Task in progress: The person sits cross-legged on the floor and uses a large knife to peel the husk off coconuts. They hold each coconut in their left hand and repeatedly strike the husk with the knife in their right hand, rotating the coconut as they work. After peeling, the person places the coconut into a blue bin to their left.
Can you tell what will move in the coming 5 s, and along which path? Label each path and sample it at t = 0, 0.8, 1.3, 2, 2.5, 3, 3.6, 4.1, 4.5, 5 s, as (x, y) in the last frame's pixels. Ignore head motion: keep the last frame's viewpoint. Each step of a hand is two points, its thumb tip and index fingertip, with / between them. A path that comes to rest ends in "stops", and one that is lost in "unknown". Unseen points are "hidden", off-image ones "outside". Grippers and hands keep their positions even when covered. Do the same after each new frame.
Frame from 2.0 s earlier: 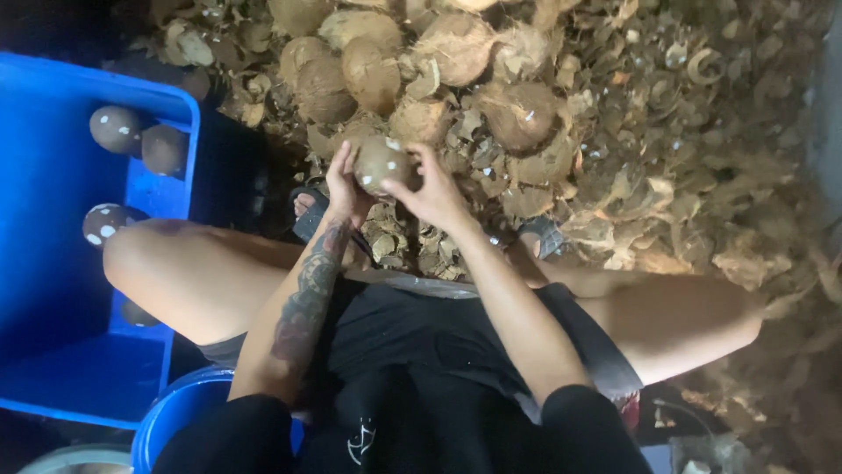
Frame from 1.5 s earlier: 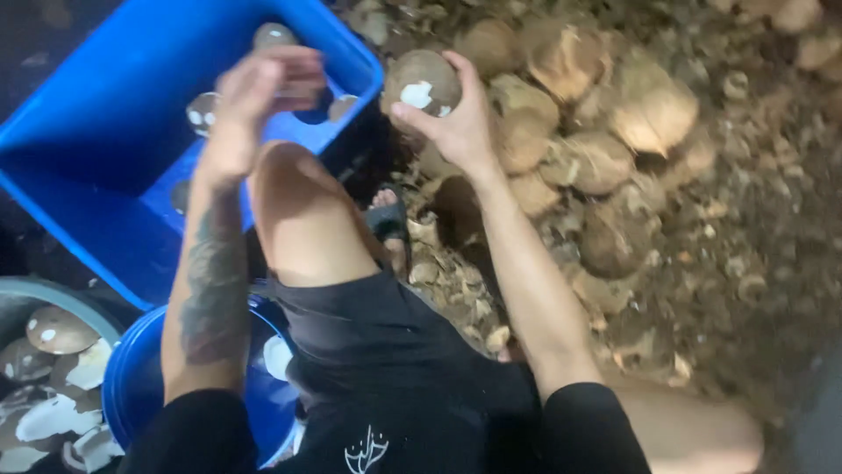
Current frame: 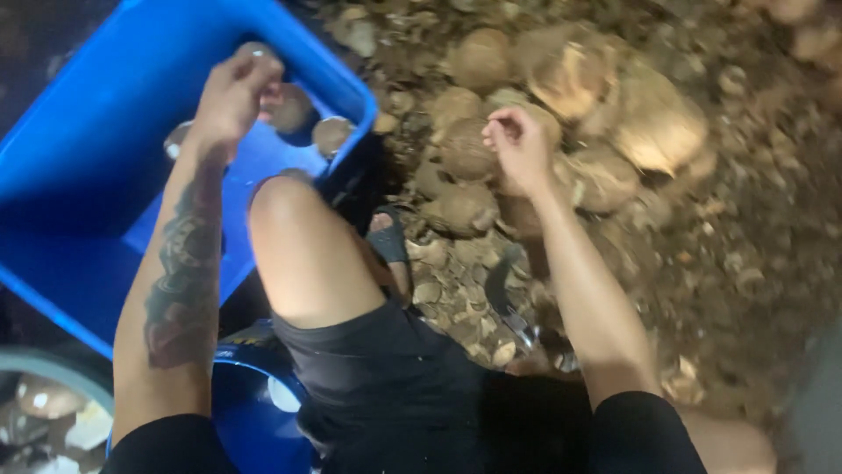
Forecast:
brown coconut: (467, 149) (498, 155) (482, 163) (454, 235) (460, 233) (492, 282) (489, 302) (456, 288) (463, 280) (461, 267)
large curved knife: (508, 303) (499, 290) (525, 297) (510, 302) (514, 297) (625, 321) (689, 378) (533, 279) (691, 356) (679, 362)
left hand: (280, 69)/(284, 77) (551, 164)/(515, 125) (529, 137)/(512, 133) (485, 217)/(494, 225) (487, 223)/(499, 226) (531, 283)/(552, 271) (525, 320)/(540, 288) (506, 268)/(485, 267) (501, 276)/(513, 284) (544, 255)/(539, 260)
right hand: (492, 124)/(491, 124) (505, 335)/(512, 305) (529, 338)/(526, 322) (495, 343)/(499, 334) (492, 337)/(494, 339) (537, 315)/(561, 296) (611, 325)/(646, 339) (506, 318)/(523, 301) (616, 345)/(641, 342) (627, 351)/(632, 360)

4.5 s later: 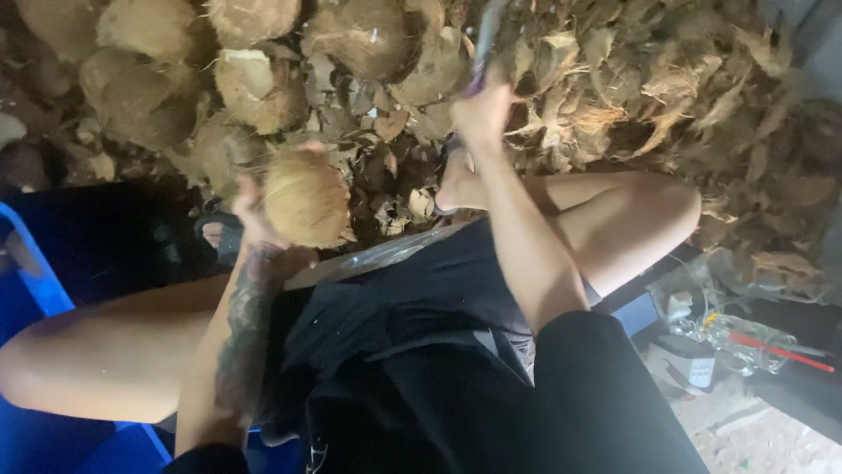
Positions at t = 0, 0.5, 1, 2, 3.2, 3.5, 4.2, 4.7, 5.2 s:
brown coconut: (307, 199) (278, 195) (273, 177) (281, 173) (256, 168) (266, 179) (260, 196) (243, 182) (249, 183)
large curved knife: (485, 46) (526, 46) (358, 158) (314, 220) (310, 213) (316, 188) (325, 163) (344, 199) (342, 219)
left hand: (274, 185)/(308, 171) (255, 136)/(280, 135) (214, 156)/(261, 142) (230, 156)/(254, 147) (216, 144)/(242, 133) (200, 158)/(249, 135) (184, 166)/(249, 145) (185, 166)/(227, 145) (189, 162)/(230, 137)
right hand: (456, 102)/(470, 74) (499, 81)/(513, 81) (353, 218)/(367, 233) (356, 272)/(368, 270) (346, 266)/(352, 266) (324, 245)/(324, 236) (364, 245)/(356, 232) (362, 241)/(369, 246) (358, 254)/(369, 260)

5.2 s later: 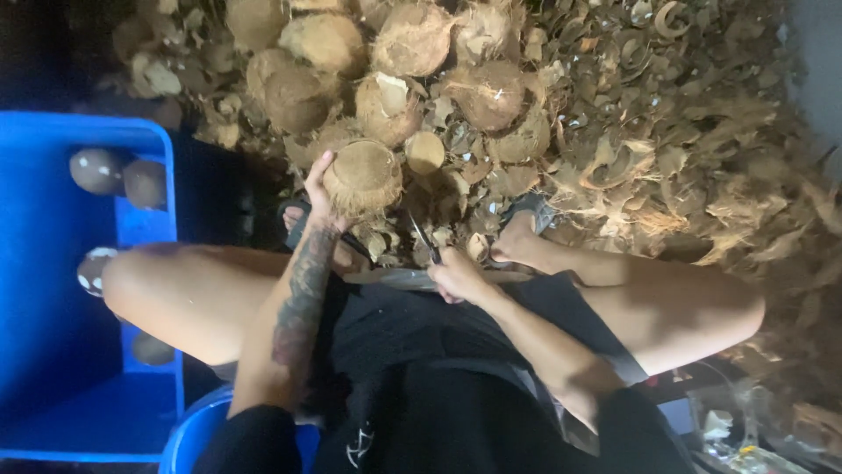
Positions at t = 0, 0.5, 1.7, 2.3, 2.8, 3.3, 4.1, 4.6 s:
large curved knife: (422, 234) (406, 219) (419, 216) (426, 234) (608, 312) (404, 222) (431, 214) (406, 223)
left hand: (331, 146)/(360, 140) (349, 161)/(354, 155) (377, 168)/(362, 151) (360, 163)/(364, 153) (339, 168)/(344, 154) (345, 158)/(362, 152) (335, 149)/(370, 152) (340, 151)/(370, 159)
right hand: (426, 269)/(432, 278) (417, 265)/(430, 266) (428, 265)/(438, 283) (427, 269)/(437, 285) (455, 313)/(460, 316) (415, 280)/(420, 281) (435, 268)/(439, 272) (426, 274)/(435, 273)

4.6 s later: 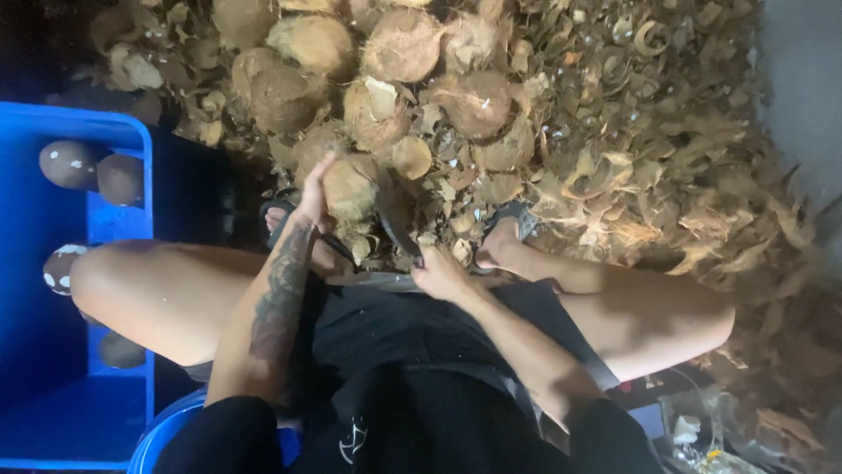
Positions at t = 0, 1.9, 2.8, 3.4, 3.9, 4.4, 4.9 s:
brown coconut: (355, 187) (361, 195) (344, 163) (352, 171) (345, 175) (346, 173) (356, 177)
large curved knife: (396, 224) (414, 233) (432, 182) (410, 216) (421, 228) (393, 227) (461, 315)
left hand: (330, 150)/(360, 159) (342, 157)/(356, 161) (302, 150)/(339, 135) (331, 169)/(346, 149) (309, 161)/(338, 147) (318, 154)/(343, 149) (328, 149)/(351, 149)
right hand: (415, 275)/(424, 274) (415, 266)/(419, 278) (423, 257)/(428, 263) (412, 284)/(418, 286) (419, 262)/(420, 263) (408, 269)/(416, 264) (407, 292)/(409, 275)

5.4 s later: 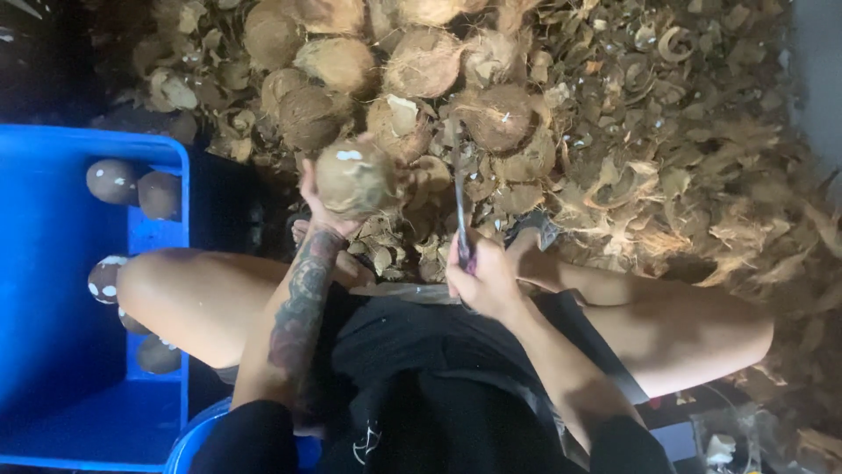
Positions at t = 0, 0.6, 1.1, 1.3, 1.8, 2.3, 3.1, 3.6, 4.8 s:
brown coconut: (355, 179) (379, 193) (376, 197) (374, 198) (371, 193) (374, 199) (378, 190) (382, 187) (370, 184)
large curved knife: (460, 204) (435, 218) (450, 251) (478, 207) (451, 222) (430, 246) (546, 313) (498, 245) (515, 232)
left hand: (313, 155)/(359, 146) (347, 168)/(383, 163) (352, 171)/(375, 171) (353, 171)/(371, 169) (338, 169)/(366, 168) (347, 167)/(368, 167) (359, 157)/(379, 167) (360, 159)/(385, 166) (352, 155)/(368, 160)
right hand: (447, 272)/(450, 274) (440, 284)/(443, 276) (440, 275)/(443, 280) (455, 270)/(458, 271) (449, 268)/(454, 283) (435, 292)/(445, 296) (442, 285)/(449, 282) (428, 294)/(438, 303) (439, 282)/(444, 281)

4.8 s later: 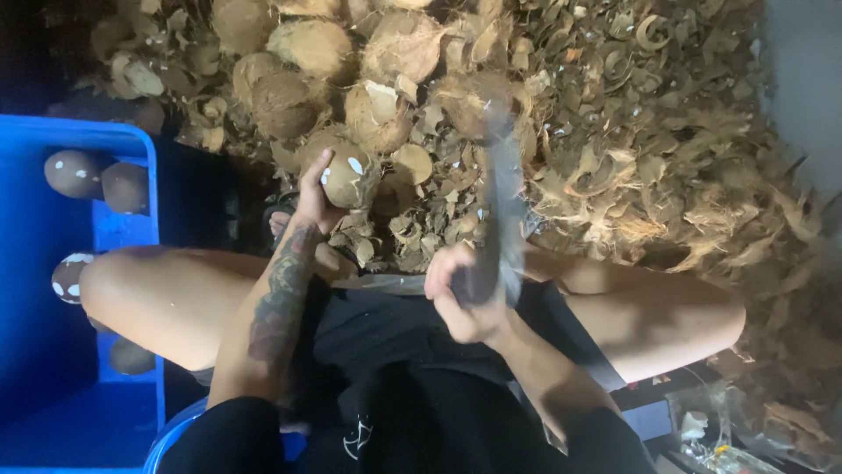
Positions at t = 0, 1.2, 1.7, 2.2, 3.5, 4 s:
brown coconut: (350, 176) (355, 195) (342, 177) (346, 185) (372, 223) (367, 219)
large curved knife: (497, 224) (467, 227) (434, 212) (430, 230) (430, 224) (419, 249)
left hand: (330, 147)/(347, 152) (329, 166)/(352, 169) (307, 152)/(343, 150) (311, 158)/(344, 151) (364, 192)/(389, 182) (365, 182)/(370, 177)
right hand: (422, 275)/(426, 274) (433, 275)/(443, 280) (423, 268)/(428, 275) (429, 270)/(431, 279) (429, 278)/(430, 277) (418, 284)/(429, 301)

